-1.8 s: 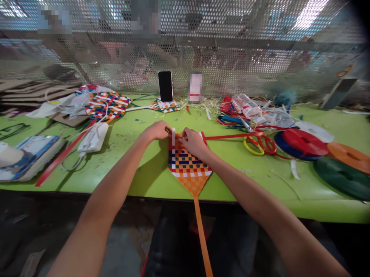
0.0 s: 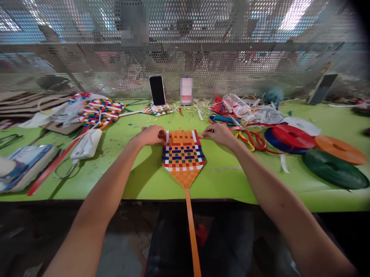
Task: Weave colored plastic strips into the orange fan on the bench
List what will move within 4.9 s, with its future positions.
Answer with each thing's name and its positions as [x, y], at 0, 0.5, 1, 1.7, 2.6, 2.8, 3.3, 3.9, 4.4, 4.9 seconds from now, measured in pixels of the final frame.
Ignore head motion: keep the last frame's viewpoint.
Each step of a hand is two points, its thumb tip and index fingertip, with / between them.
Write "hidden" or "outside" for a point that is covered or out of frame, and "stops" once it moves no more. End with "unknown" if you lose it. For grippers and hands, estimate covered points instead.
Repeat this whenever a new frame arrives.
left hand: [165, 145]/[163, 137] [165, 144]/[163, 141] [169, 155]/[167, 142] [171, 155]/[167, 147] [157, 138]/[159, 139] [156, 138]/[159, 137] [175, 140]/[170, 134] [183, 145]/[174, 137] stops
right hand: [205, 133]/[203, 136] [203, 132]/[201, 135] [198, 141]/[200, 134] [196, 152]/[198, 147] [188, 153]/[198, 147] [189, 152]/[199, 147] [194, 140]/[198, 130] [206, 134]/[206, 133] stops

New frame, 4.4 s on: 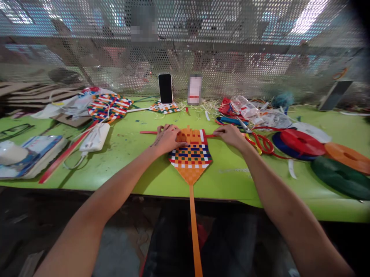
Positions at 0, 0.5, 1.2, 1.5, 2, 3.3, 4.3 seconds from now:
red plastic strip: [208, 136] [208, 137] [199, 141] [199, 141] [198, 142] [195, 143] [195, 144]
left hand: [189, 143]/[181, 135] [189, 143]/[179, 136] [189, 142]/[179, 138] [189, 142]/[179, 138] [189, 142]/[179, 140] [187, 143]/[186, 141] [183, 158]/[178, 144]
right hand: [215, 133]/[213, 135] [214, 133]/[215, 133] [202, 142]/[206, 138] [201, 142]/[206, 138] [199, 143]/[206, 141] [196, 148]/[200, 141] [203, 152]/[204, 144]

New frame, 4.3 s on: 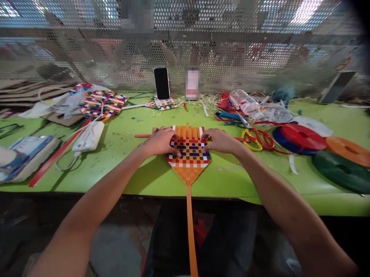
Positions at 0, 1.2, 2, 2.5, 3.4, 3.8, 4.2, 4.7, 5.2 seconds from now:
left hand: [181, 156]/[175, 141] [188, 149]/[180, 136] [190, 149]/[183, 141] [159, 120]/[162, 116] [153, 134]/[153, 132] [152, 135]/[152, 132] [152, 135]/[152, 132] [150, 133]/[151, 132] [174, 132]/[169, 124]
right hand: [202, 150]/[203, 141] [200, 144]/[203, 136] [198, 148]/[201, 141] [253, 96]/[247, 107] [190, 147]/[205, 149] [191, 147]/[204, 148] [191, 146]/[204, 148] [192, 146]/[204, 148] [196, 140]/[204, 136]

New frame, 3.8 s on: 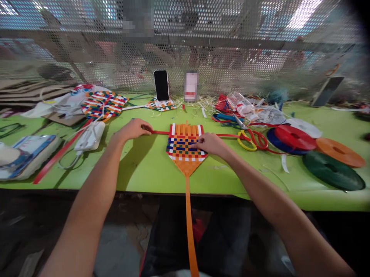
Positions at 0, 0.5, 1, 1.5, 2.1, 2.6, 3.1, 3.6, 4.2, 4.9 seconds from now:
orange woven fan: [187, 148] [187, 148] [188, 148] [187, 148] [189, 148] [189, 149] [186, 150] [187, 149] [188, 150] [178, 147]
left hand: [152, 134]/[152, 132] [152, 135]/[152, 132] [150, 133]/[151, 132] [173, 132]/[169, 124] [187, 144]/[177, 135] [190, 146]/[183, 133] [191, 145]/[181, 136] [191, 145]/[185, 138] [191, 142]/[184, 136] [192, 159]/[194, 143]
right hand: [190, 146]/[202, 148] [190, 146]/[202, 148] [190, 146]/[202, 148] [195, 140]/[202, 136] [198, 141]/[203, 136] [198, 141]/[199, 132] [197, 143]/[196, 138] [197, 143]/[196, 138] [196, 143]/[198, 135] [193, 143]/[205, 151]

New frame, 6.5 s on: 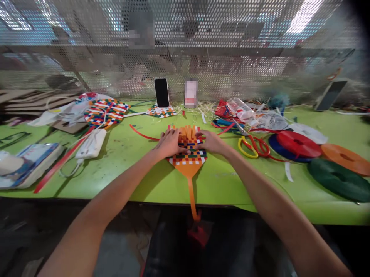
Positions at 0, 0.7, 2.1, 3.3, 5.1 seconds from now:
red plastic strip: [188, 142] [187, 141] [183, 140] [175, 139] [183, 138]
left hand: [189, 151]/[181, 133] [190, 150]/[182, 137] [204, 151]/[202, 145] [204, 151]/[202, 145] unknown
right hand: [195, 148]/[194, 138] [194, 148]/[194, 138] [206, 136]/[208, 135] [204, 140]/[203, 137] [213, 142]/[205, 142]

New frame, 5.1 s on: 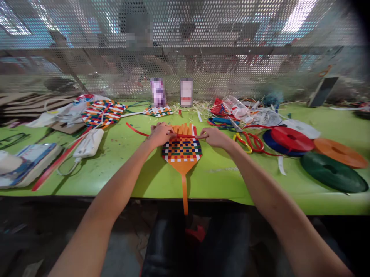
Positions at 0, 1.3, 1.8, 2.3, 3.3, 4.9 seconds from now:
red plastic strip: [179, 136] [179, 137] [180, 136] [179, 137] [177, 137] [167, 138]
yellow and red scissors: [246, 140] [242, 140] [252, 123] [200, 151] [186, 158] [221, 121]
right hand: [209, 139]/[201, 139] [244, 146]/[250, 146] [253, 130]/[259, 125] [205, 130]/[202, 156] [188, 141]/[188, 165] [218, 122]/[230, 129]

